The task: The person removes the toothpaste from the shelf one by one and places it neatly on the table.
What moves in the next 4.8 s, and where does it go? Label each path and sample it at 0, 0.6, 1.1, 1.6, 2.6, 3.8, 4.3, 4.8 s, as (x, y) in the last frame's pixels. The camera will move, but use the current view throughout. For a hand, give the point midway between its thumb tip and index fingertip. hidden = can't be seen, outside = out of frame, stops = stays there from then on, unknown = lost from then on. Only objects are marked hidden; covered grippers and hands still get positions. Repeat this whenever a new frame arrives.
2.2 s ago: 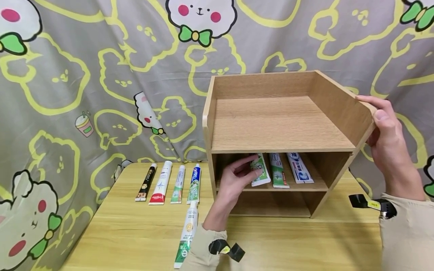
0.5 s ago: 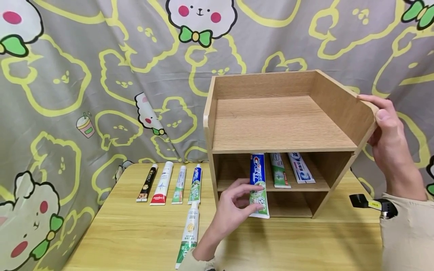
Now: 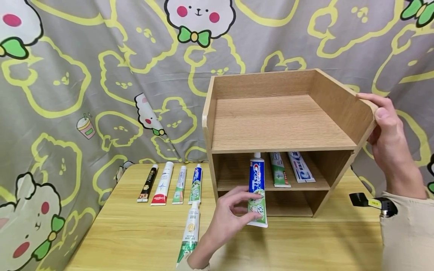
blue and green Crest toothpaste tube: (256, 190) (253, 200) (243, 203) (230, 206) (205, 207) (177, 221) (174, 225) (172, 229)
left hand: (262, 207) (257, 219) (247, 223) (234, 226) (208, 225) (178, 234) (175, 235) (173, 239)

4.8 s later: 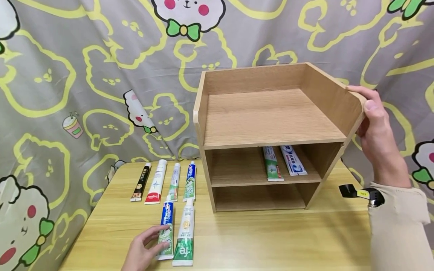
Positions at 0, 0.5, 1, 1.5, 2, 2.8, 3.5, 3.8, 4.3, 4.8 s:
left hand: (169, 237) (169, 238) (169, 240) (169, 240) (169, 238) (172, 217) (191, 203) (197, 199) (206, 193) (218, 188)

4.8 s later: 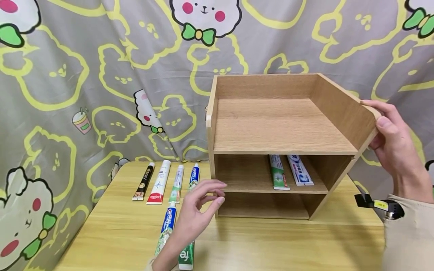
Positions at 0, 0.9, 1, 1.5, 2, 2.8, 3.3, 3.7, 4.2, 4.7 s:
left hand: (225, 194) (250, 189) (253, 189) (266, 182) (274, 174) (283, 172) (289, 175) (288, 177) (281, 177) (280, 179)

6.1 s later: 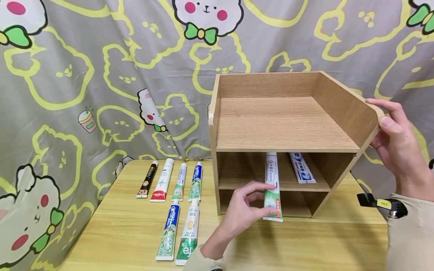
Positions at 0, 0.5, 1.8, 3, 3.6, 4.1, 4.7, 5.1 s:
white and green toothpaste tube with red corner: (272, 185) (269, 190) (245, 194) (212, 200) (196, 202) (181, 207) (164, 215) (157, 217)
left hand: (277, 202) (275, 208) (250, 214) (216, 221) (198, 220) (184, 223) (165, 229) (157, 231)

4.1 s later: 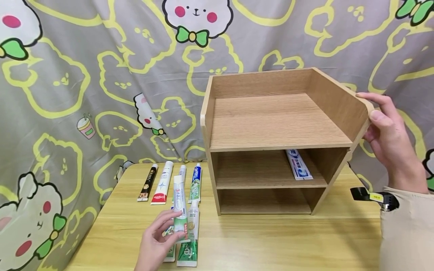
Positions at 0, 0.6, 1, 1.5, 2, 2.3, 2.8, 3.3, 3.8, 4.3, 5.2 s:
white and green toothpaste tube with red corner: (180, 209) (163, 217) (157, 220) (153, 226) (151, 229) (151, 229) (152, 230) (151, 231) (151, 232) stops
left hand: (183, 224) (165, 231) (157, 233) (153, 236) (150, 239) (149, 240) (151, 242) (151, 243) (149, 243) (149, 240) (163, 228)

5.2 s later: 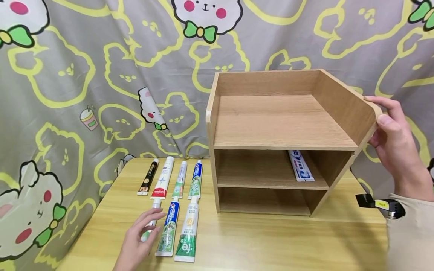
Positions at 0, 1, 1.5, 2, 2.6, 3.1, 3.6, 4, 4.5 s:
left hand: (163, 223) (198, 222) (214, 215) (234, 212) (252, 208) (267, 201) (279, 190) (287, 179) (299, 169)

